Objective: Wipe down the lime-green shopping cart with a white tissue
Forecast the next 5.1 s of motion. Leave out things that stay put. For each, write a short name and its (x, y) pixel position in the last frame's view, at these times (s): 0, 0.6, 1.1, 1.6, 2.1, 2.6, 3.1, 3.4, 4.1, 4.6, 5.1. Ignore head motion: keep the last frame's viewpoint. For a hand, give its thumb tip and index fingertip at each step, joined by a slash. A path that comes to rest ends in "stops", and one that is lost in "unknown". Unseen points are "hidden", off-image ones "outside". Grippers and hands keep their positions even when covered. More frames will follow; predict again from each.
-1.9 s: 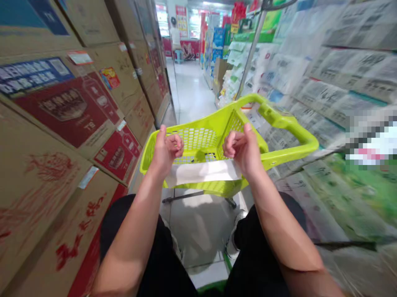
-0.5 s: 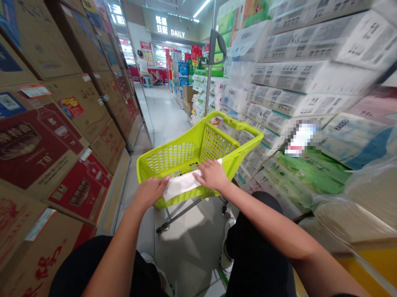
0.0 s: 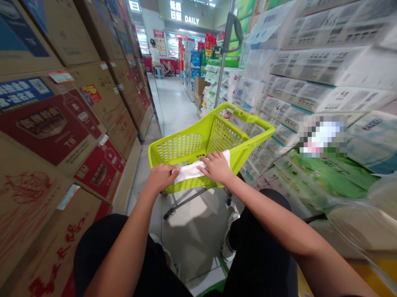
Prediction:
lime-green shopping cart: (202, 155) (199, 154) (200, 154) (199, 153) (198, 151) (198, 152) (199, 149) (198, 138) (191, 134) (193, 137) (195, 136)
white tissue: (202, 167) (197, 168) (214, 163) (198, 170) (217, 160) (205, 165) (208, 161) (203, 151) (195, 142) (211, 139) (212, 140)
left hand: (178, 169)/(175, 174) (179, 169)/(173, 170) (173, 163)/(168, 173) (175, 164)/(169, 176) (177, 168)/(168, 177) (172, 168)/(165, 176) (173, 163)/(167, 172) (168, 152)/(163, 161) (167, 151)/(165, 160) (166, 150)/(163, 161) (169, 147)/(166, 159)
right hand: (198, 167)/(203, 162) (195, 172)/(197, 158) (212, 161)/(223, 156) (192, 169)/(201, 164) (208, 156)/(213, 154) (199, 165)/(206, 162) (198, 165)/(200, 158) (191, 150)/(198, 151) (186, 145)/(189, 146) (200, 138)/(202, 140) (203, 135)/(206, 139)

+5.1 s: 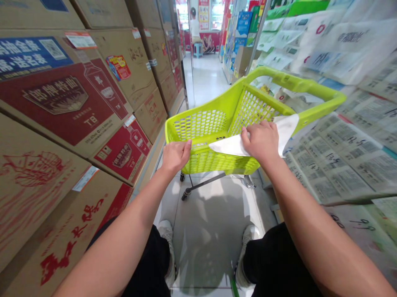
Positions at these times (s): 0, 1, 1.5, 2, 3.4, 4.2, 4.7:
white tissue: (257, 140) (235, 146) (238, 151) (248, 147) (260, 140) (233, 153) (254, 143)
left hand: (190, 141)/(185, 156) (195, 150)/(192, 144) (206, 170)/(203, 162) (204, 157)/(198, 159) (203, 158)/(197, 156) (207, 161)/(200, 159) (203, 157)/(197, 159)
right hand: (242, 130)/(244, 136) (225, 145)/(221, 142) (233, 142)/(229, 143) (237, 140)/(234, 141) (234, 140)/(235, 143) (207, 157)/(208, 154) (225, 149)/(229, 145)

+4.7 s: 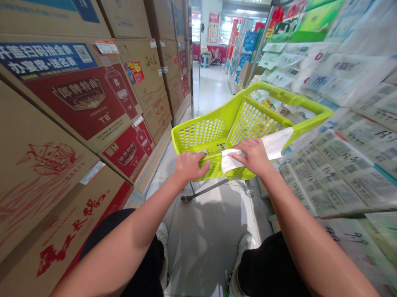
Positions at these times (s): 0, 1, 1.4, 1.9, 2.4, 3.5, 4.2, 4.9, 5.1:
white tissue: (256, 151) (234, 159) (253, 151) (254, 151) (242, 154) (254, 152) (238, 160) (260, 147) (239, 158)
left hand: (208, 160)/(201, 162) (210, 159)/(204, 163) (207, 154)/(203, 158) (208, 155)/(205, 149) (212, 161)/(210, 156) (208, 164)/(199, 170) (210, 171)/(195, 169) (208, 170)/(197, 170) (206, 169)/(196, 169)
right hand: (229, 154)/(233, 151) (210, 162)/(207, 158) (229, 153)/(225, 145) (235, 151)/(234, 139) (238, 146)/(236, 148) (243, 145)/(243, 149) (230, 155)/(231, 156) (251, 142)/(249, 145) (230, 155)/(230, 155)

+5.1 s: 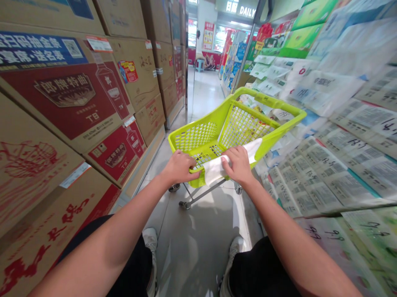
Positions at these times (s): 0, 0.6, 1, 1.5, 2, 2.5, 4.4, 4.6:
lime-green shopping cart: (226, 143) (227, 142) (227, 141) (224, 145) (216, 141) (209, 138) (210, 138) (212, 140)
white tissue: (232, 162) (228, 162) (230, 160) (233, 161) (225, 164) (218, 161) (216, 172) (213, 178)
left hand: (200, 172)/(189, 172) (198, 172)/(188, 172) (191, 175)/(191, 162) (198, 182)/(187, 169) (206, 175)/(196, 168) (191, 165)/(188, 159) unknown
right hand: (224, 158)/(223, 158) (218, 163)/(219, 154) (224, 162)/(223, 156) (222, 163)/(224, 157) (219, 171)/(217, 162) (215, 165)/(217, 166) (203, 171)/(213, 170) (198, 174)/(207, 173)

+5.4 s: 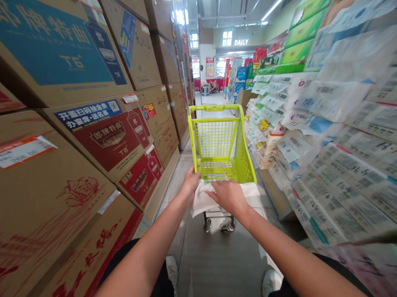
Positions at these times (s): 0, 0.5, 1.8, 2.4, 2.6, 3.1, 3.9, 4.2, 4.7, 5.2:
lime-green shopping cart: (220, 157) (216, 155) (221, 158) (225, 159) (227, 160) (228, 158) (227, 162) stops
white tissue: (221, 196) (220, 187) (222, 192) (224, 192) (225, 195) (240, 196) (256, 192) (242, 189) (223, 180) (233, 180)
left hand: (204, 174)/(202, 166) (199, 169)/(197, 164) (209, 177)/(207, 166) (214, 172)/(210, 169) (217, 174)/(214, 171) (220, 175)/(216, 173) (237, 190)/(231, 197) (224, 170)/(222, 176) (196, 164)/(195, 154) (195, 166)/(202, 151)
right hand: (207, 191)/(215, 190) (218, 189)/(225, 189) (210, 189)/(221, 188) (211, 190)/(218, 190) (213, 192)/(221, 190) (238, 194)/(248, 190) (239, 199)/(243, 194) (233, 188)/(237, 180) (227, 187)/(231, 176) (227, 176)/(233, 171)

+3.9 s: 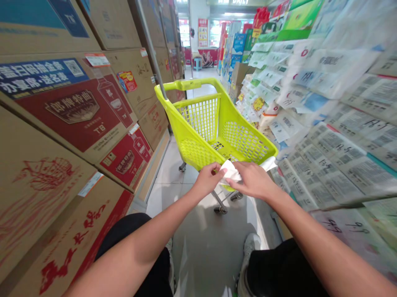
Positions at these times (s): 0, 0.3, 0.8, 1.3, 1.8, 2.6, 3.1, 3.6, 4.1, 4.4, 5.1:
white tissue: (245, 170) (232, 167) (213, 159) (223, 159) (247, 154) (235, 153) (235, 152) (234, 154) (256, 155) (228, 151) (256, 155)
left hand: (226, 169)/(220, 175) (214, 148)/(211, 155) (184, 143)/(183, 132) (183, 145)/(190, 129) (182, 138)/(161, 125) (180, 133)/(157, 128) (194, 139)/(190, 129) (202, 145)/(196, 134) (198, 140)/(195, 130) (201, 142)/(196, 132) (194, 140)/(196, 131)
right hand: (228, 177)/(233, 172) (222, 166)/(227, 159) (216, 166)/(221, 155) (217, 155)/(224, 151) (243, 144)/(249, 146) (228, 147)/(231, 144) (231, 142)/(235, 144) (220, 144)/(224, 146) (243, 145)/(247, 148) (212, 143)/(217, 141) (243, 145)/(245, 147)

